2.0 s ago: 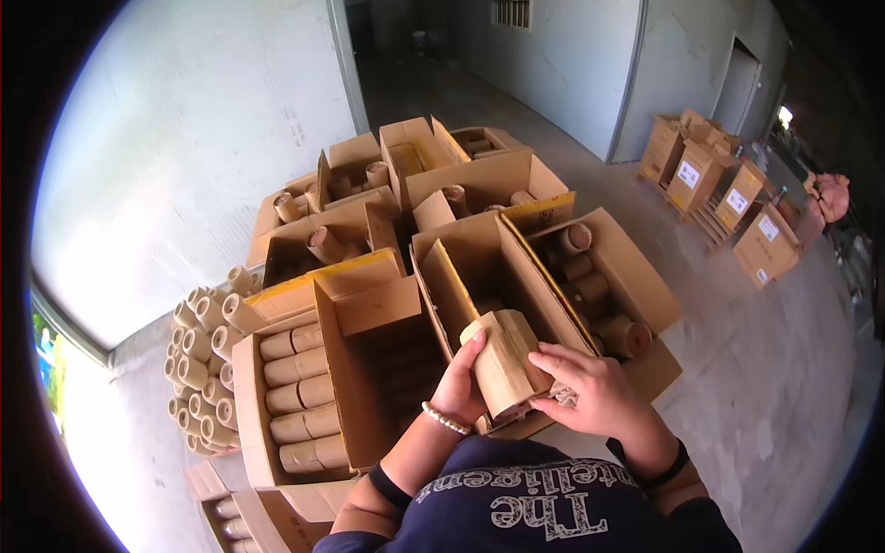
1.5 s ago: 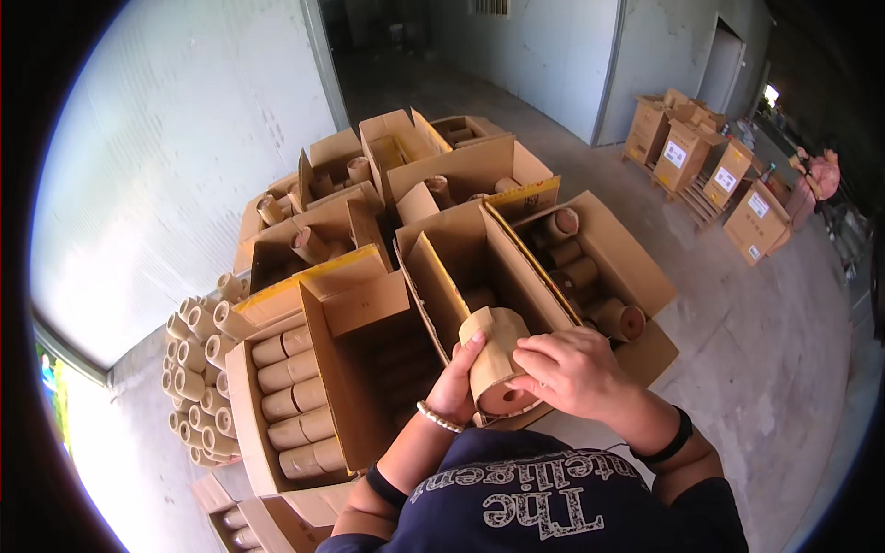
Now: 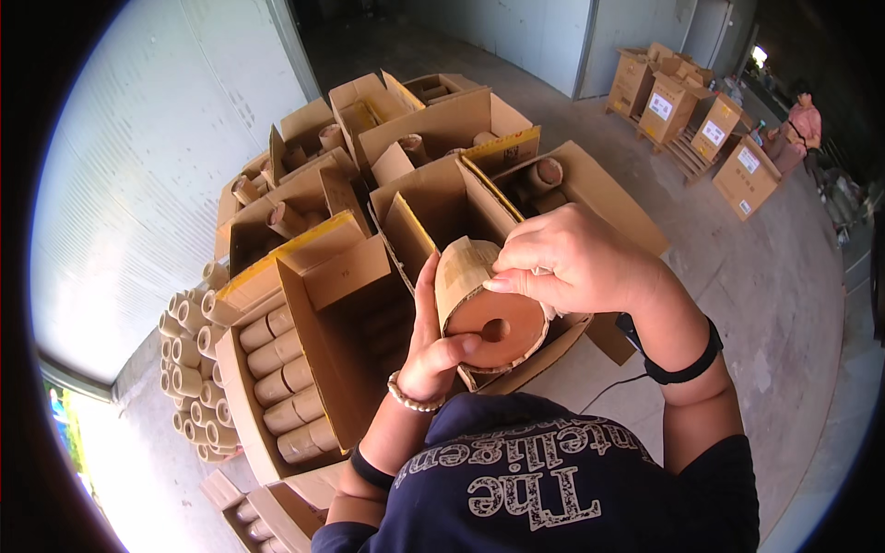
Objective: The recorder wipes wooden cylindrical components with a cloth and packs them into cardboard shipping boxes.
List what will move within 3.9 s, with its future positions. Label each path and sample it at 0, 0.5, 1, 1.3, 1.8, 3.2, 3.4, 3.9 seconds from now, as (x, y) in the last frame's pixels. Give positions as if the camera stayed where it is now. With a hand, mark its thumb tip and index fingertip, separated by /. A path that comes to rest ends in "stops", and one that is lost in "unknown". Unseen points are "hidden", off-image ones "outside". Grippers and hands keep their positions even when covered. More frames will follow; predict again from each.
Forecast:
cardboard-wrapped reddish cylinder: (489, 307) (475, 298) (453, 282) (441, 280) (440, 294) (422, 278) (426, 279) (431, 286)
crumpled beige cloth: (542, 272) (531, 284) (561, 220) (488, 290) (465, 315) (494, 298) (472, 309) (487, 306)
right hand: (502, 283)/(515, 274) (479, 268)/(489, 257) (533, 173)/(552, 161) (476, 294)/(458, 251) (471, 333)/(456, 316) (487, 306)/(490, 286) (466, 324)/(456, 304) (479, 309)/(485, 289)

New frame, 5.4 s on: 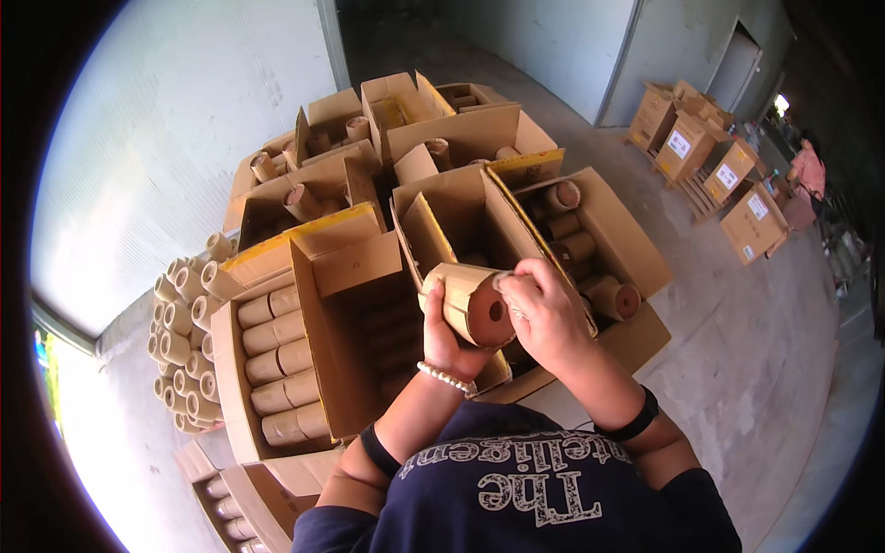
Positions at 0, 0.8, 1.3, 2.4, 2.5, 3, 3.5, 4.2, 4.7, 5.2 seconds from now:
cardboard-wrapped reddish cylinder: (472, 304) (484, 312) (494, 320) (486, 313) (484, 311) (492, 313) (488, 311) (483, 306) stops
crumpled beige cloth: (509, 296) (549, 347) (553, 315) (497, 361) (494, 363) (544, 335) (526, 353) (501, 348) (515, 316) (523, 324)
left hand: (429, 281)/(479, 271) (440, 288)/(487, 284) (450, 294)/(497, 289) (444, 297)/(497, 289) (440, 296)/(496, 288) (445, 287)/(494, 282) (445, 289)/(490, 284) (438, 284)/(484, 277) (446, 284)/(488, 277) (434, 289)/(472, 276)
right hand: (515, 300)/(506, 284) (539, 334)/(537, 317) (546, 316)/(544, 299) (489, 357)/(483, 344) (489, 357)/(481, 344) (531, 331)/(525, 321) (528, 354)/(521, 347) (512, 359)/(502, 351) (514, 318)/(511, 303) (518, 319)/(517, 303)

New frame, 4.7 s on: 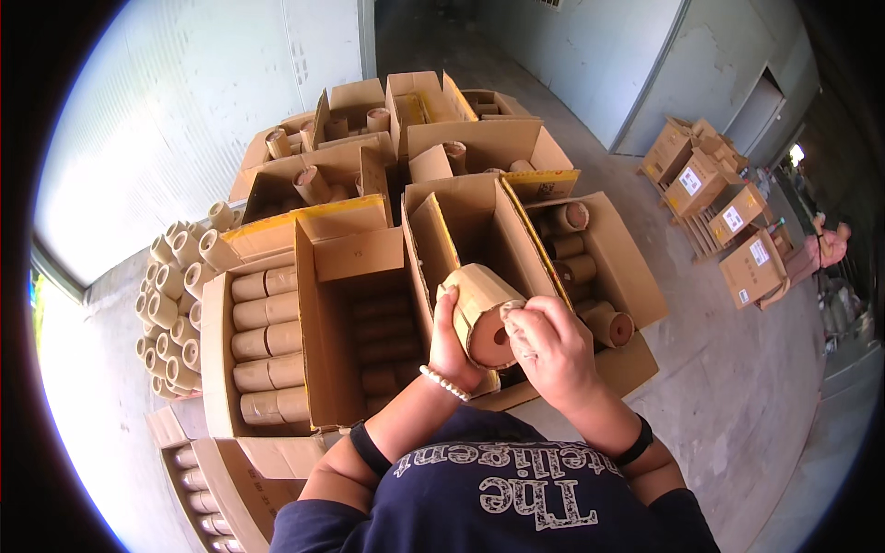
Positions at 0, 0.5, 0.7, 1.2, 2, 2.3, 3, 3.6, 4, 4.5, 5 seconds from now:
cardboard-wrapped reddish cylinder: (485, 314) (479, 312) (475, 313) (476, 311) (470, 307) (471, 305) (486, 321) (496, 323) (499, 311) (493, 308) (494, 294)
crumpled beige cloth: (517, 329) (523, 338) (527, 345) (522, 343) (592, 335) (573, 342) (556, 358) (562, 345) (566, 335) stops
left hand: (450, 288)/(492, 286) (438, 291)/(476, 284) (436, 290)/(472, 284) (430, 290)/(468, 282) (424, 284)/(475, 278) (425, 283)/(476, 273) (448, 279)/(492, 287) (464, 314)/(472, 284) (507, 351)/(462, 265) (491, 332)/(461, 264) (484, 330)/(455, 250)
right hand: (515, 331)/(515, 315) (518, 333)/(520, 317) (519, 337)/(519, 319) (518, 334)/(515, 318) (608, 308)/(608, 289) (578, 319)/(578, 304) (521, 355)/(528, 317) (533, 325)/(534, 307) (539, 312)/(542, 295) (533, 311)/(538, 295) (531, 310)/(536, 289)

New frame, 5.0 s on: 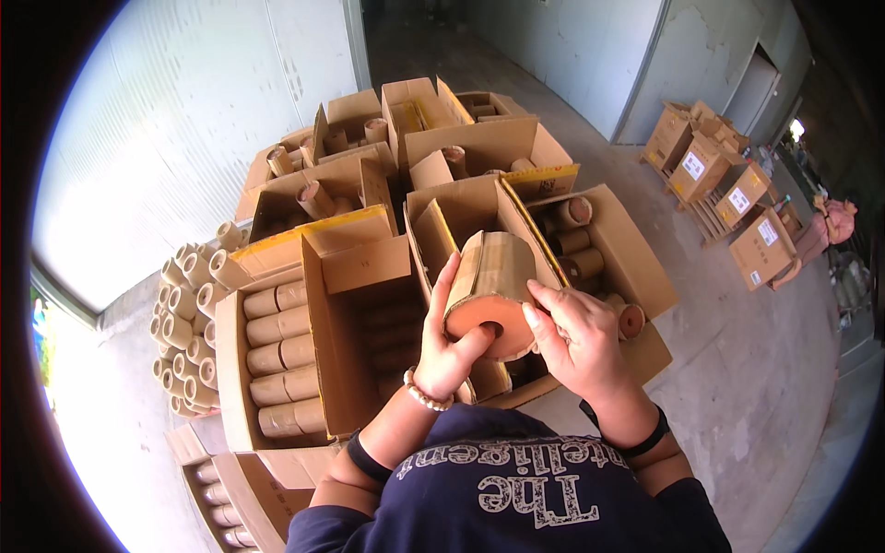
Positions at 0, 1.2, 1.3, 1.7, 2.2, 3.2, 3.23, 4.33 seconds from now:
cardboard-wrapped reddish cylinder: (494, 296) (509, 347) (515, 348) (514, 350) (501, 344) (502, 342) (502, 343) (498, 322)
crumpled beige cloth: (560, 332) (572, 354) (571, 354) (567, 354) (561, 355) (554, 381) (554, 382) (547, 371)
left hand: (487, 332)/(454, 255) (514, 396)/(491, 289) (515, 390)/(490, 291) (518, 383)/(491, 304) (500, 358)/(483, 294) (485, 368)/(469, 280) (485, 369)/(470, 280) (484, 339)/(465, 280)
right hand: (530, 309)/(534, 288) (524, 374)/(532, 294) (525, 368)/(533, 292) (527, 361)/(532, 297) (526, 364)/(532, 293) (526, 352)/(530, 298) (528, 355)/(531, 298) (544, 334)/(545, 316)

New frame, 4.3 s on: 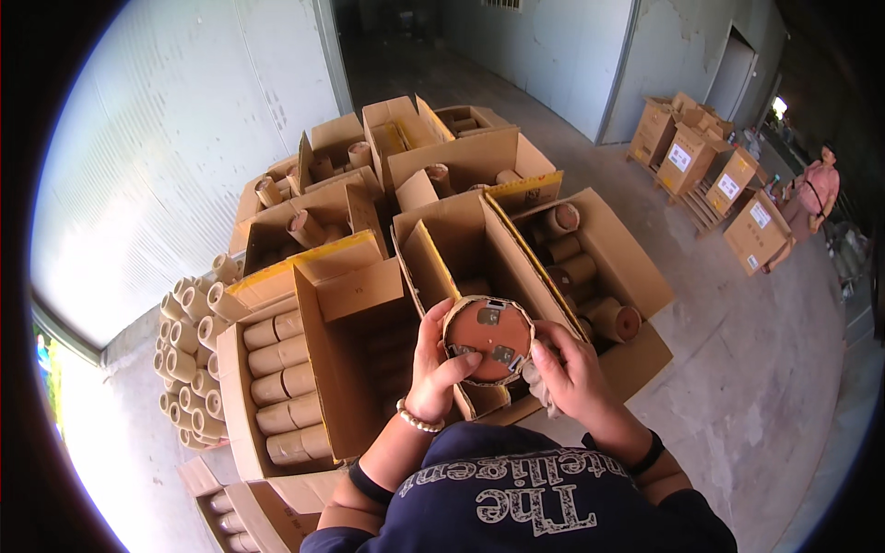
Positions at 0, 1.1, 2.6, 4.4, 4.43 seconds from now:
left hand: (475, 358)/(453, 300) (490, 372)/(478, 317) (482, 366)/(456, 296) (492, 390)/(469, 293) (493, 390)/(469, 293)
right hand: (533, 349)/(535, 330) (532, 346)/(531, 328) (538, 354)/(532, 329) (537, 345)/(533, 312) (536, 344)/(534, 312)

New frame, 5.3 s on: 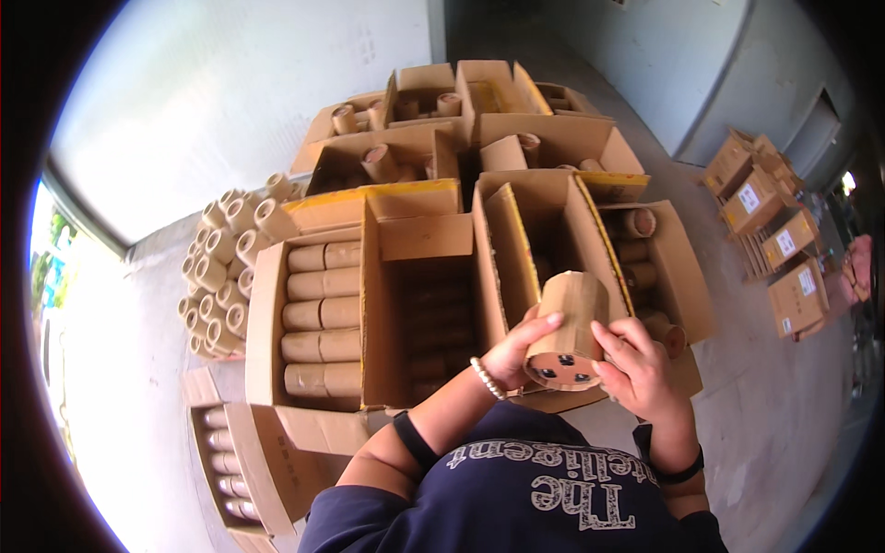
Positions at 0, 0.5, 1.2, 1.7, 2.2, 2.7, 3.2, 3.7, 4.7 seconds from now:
cardboard-wrapped reddish cylinder: (568, 332) (415, 275) (451, 306) (445, 314) (447, 351) (448, 390) (446, 390) hidden hidden
crumpled beige cloth: hidden (604, 377) (562, 409) (564, 409) (572, 419) (588, 435) (574, 424) (558, 412) (542, 378)
left hand: (555, 312)/(573, 307) (381, 271)/(415, 258) (449, 335)/(456, 293) (447, 333)/(439, 294) (460, 370)/(469, 348) (471, 402)/(473, 385) (461, 398)/(461, 385) (449, 390)/(448, 379) (470, 300)/(464, 274)
right hand: (596, 367)/(596, 327) (583, 397)/(588, 354) (556, 405)/(554, 397) (555, 405)/(556, 396) (562, 413)/(566, 405) (567, 435)/(577, 427) (564, 432)/(572, 422) (551, 410)/(557, 401) (533, 364)/(526, 366)

